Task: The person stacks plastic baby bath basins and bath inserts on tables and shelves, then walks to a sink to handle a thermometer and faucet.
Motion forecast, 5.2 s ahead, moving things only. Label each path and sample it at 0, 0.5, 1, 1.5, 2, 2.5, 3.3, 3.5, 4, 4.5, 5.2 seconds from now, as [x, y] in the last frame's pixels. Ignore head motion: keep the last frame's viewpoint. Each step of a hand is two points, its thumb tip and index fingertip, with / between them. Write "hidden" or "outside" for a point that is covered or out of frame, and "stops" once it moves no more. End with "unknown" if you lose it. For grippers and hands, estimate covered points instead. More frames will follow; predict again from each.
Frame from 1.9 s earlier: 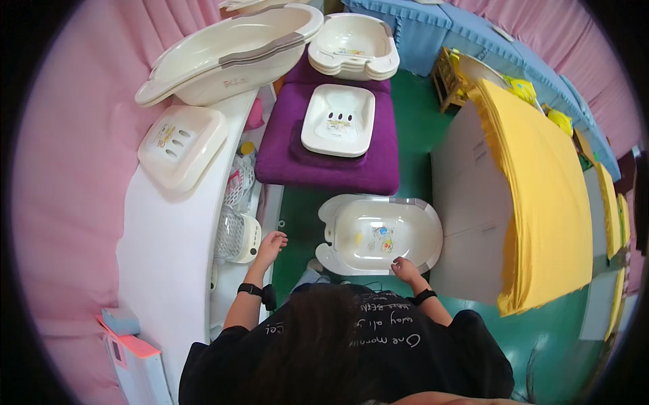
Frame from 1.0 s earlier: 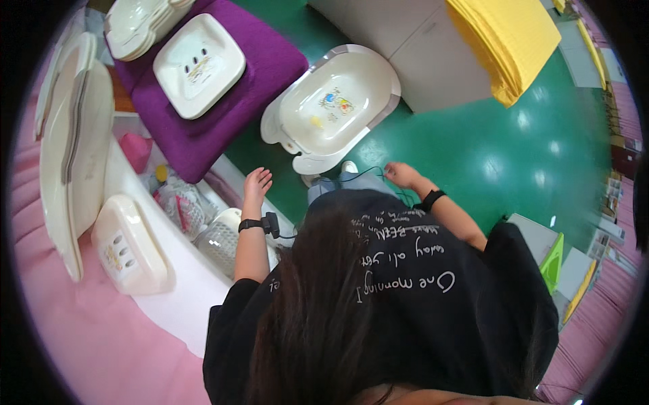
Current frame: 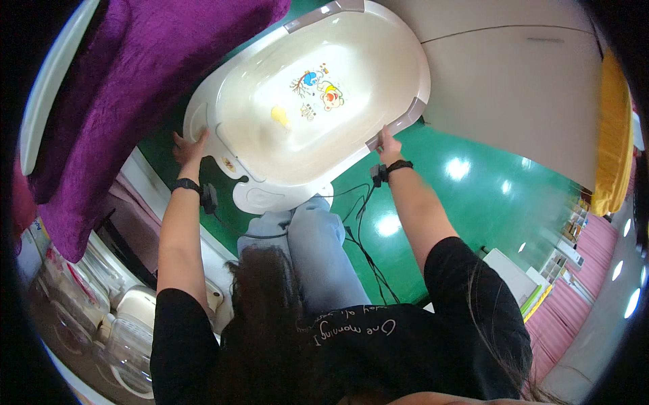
white baby bathtub with grey grips: [307, 103] [293, 115] [297, 166] [310, 261] outside hidden hidden hidden hidden hidden hidden
left hand: [209, 132]/[173, 134] [166, 127]/[170, 133] [139, 163]/[144, 166] [113, 287]/[114, 275] unknown
right hand: [384, 125]/[385, 137] [376, 121]/[376, 128] [413, 159]/[405, 163] [437, 219]/[431, 213] [516, 222]/[499, 209] unknown

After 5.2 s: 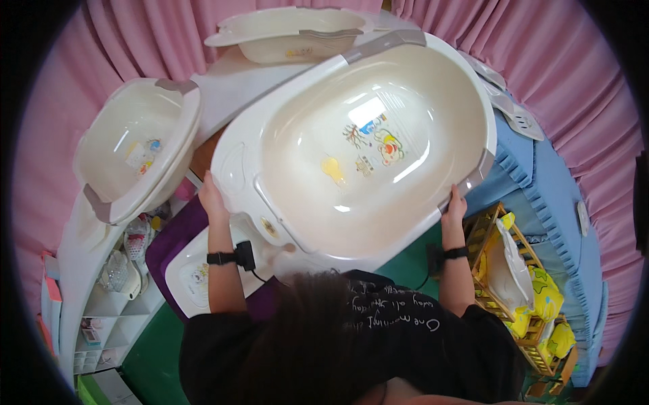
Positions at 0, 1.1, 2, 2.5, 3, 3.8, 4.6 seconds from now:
white baby bathtub with grey grips: [357, 157] [329, 181] [333, 158] [332, 156] [277, 246] stops
nested white baby bathtubs: [140, 150] [140, 150] [140, 150] [141, 140] [152, 136] [189, 144] [246, 159]
left hand: [206, 172]/[219, 172] [236, 226]/[223, 238] [159, 198]/[157, 205] [138, 184]/[136, 197] [163, 173]/[160, 177] [223, 226]/[222, 217] [108, 198]/[115, 198]
right hand: [454, 184]/[452, 185] [398, 177]/[404, 191] [399, 177]/[405, 189] [398, 176]/[401, 187] [383, 169]/[391, 175] [274, 112]/[272, 114] [391, 133]/[384, 134]

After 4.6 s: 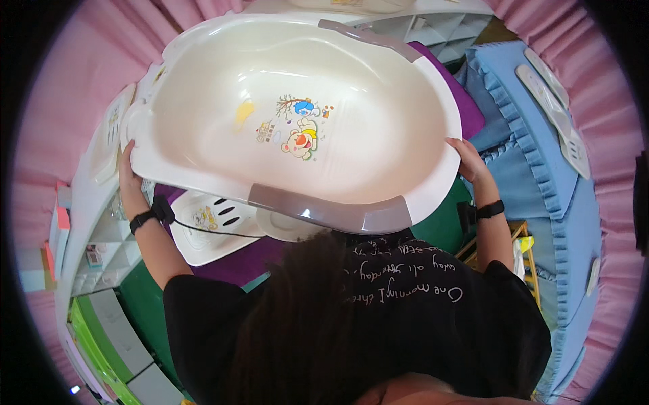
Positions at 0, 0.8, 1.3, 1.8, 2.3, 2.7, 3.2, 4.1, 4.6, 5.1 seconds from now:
nested white baby bathtubs: [292, 124] [309, 116] [338, 119] [330, 123] [324, 130] [329, 125] stops
left hand: [134, 141]/[142, 139] [138, 215]/[142, 209] [219, 227]/[214, 227] [245, 234]/[227, 254] [249, 239]/[240, 244] [274, 206]/[245, 198] [286, 196]/[281, 189] [354, 235]/[355, 229] [359, 204]/[361, 198] [357, 158]/[362, 154]
right hand: [448, 139]/[440, 135] [440, 85]/[434, 87] [444, 58]/[437, 62] [432, 74]/[435, 67] [435, 101]/[439, 96] [435, 101]/[443, 98] [440, 53]/[441, 55] outside [413, 2]/outside outside

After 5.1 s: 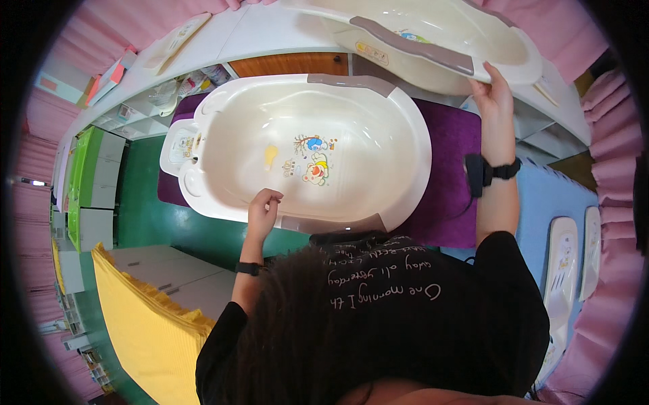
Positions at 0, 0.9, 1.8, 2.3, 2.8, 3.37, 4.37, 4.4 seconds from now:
white baby bathtub with green cartoon print: [426, 40] [350, 116] [264, 193] [295, 291] stops
left hand: [272, 198]/[279, 197] [234, 101]/[250, 100] [201, 193]/[209, 185] [206, 217]/[191, 207] [327, 227]/[334, 227] [439, 235]/[442, 240] [455, 321]/[453, 324] [452, 324]/[450, 326]
right hand: [485, 63]/[484, 60] [470, 260]/[475, 242] [447, 217]/[445, 201] [422, 258]/[436, 250] [415, 284]/[415, 281] [460, 324]/[460, 320] [391, 386]/[391, 382] [385, 387]/[385, 383]

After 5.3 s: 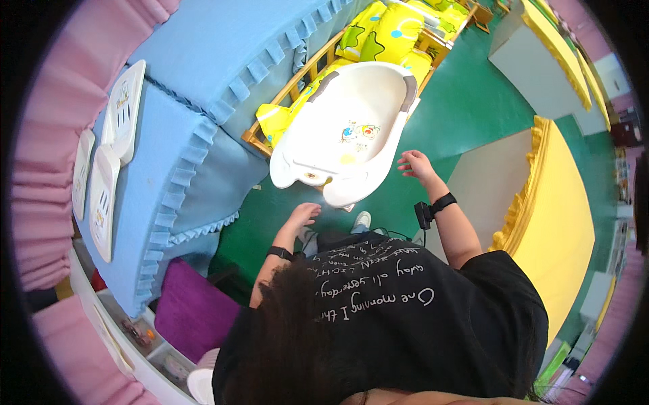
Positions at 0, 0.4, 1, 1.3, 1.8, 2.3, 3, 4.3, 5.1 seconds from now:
white baby bathtub with grey grips: [347, 132] [347, 132] [350, 129] [348, 130] [346, 128] [343, 128] [352, 132] [269, 263] outside
left hand: [316, 205]/[320, 207] [317, 188]/[320, 191] [460, 90]/[442, 66] [576, 119]/[563, 88] [602, 175]/[599, 148] [601, 193]/[598, 167] [312, 171]/[306, 190] [303, 370]/[306, 371] outside
right hand: [405, 154]/[401, 156] [415, 138]/[412, 139] [412, 105]/[413, 106] [409, 107]/[412, 111] [405, 108]/[408, 111] [403, 107]/[405, 109] [403, 99]/[408, 103] [332, 143]/[326, 149] [220, 326]/[218, 330]

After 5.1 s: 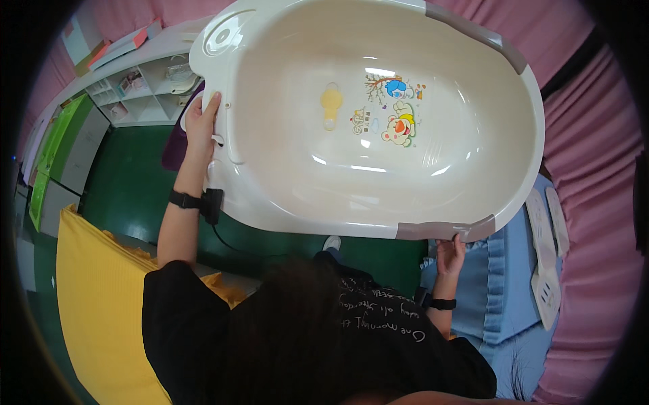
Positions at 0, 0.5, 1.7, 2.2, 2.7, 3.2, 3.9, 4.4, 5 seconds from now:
white baby bathtub with grey grips: [370, 116] [403, 115] [346, 117] [346, 128] [346, 122] [349, 119] [437, 119] stops
white slotted bath insert: [225, 123] [225, 123] [225, 123] [233, 124] [226, 114] [184, 67] [353, 94] [377, 120] [377, 130]
left hand: [217, 93]/[219, 95] [260, 75]/[258, 80] [221, 144]/[223, 143] [236, 151]/[233, 153] [215, 122]/[213, 121] [165, 83]/[162, 80] [319, 106]/[321, 99] [356, 122]/[355, 118] [362, 128]/[362, 126]
right hand: [459, 235]/[457, 224] [461, 197]/[459, 187] [430, 190]/[424, 206] [437, 192]/[429, 208] [436, 191]/[426, 205] [434, 193]/[424, 201] [420, 151]/[404, 149] [447, 180]/[437, 179] [461, 204]/[454, 200]

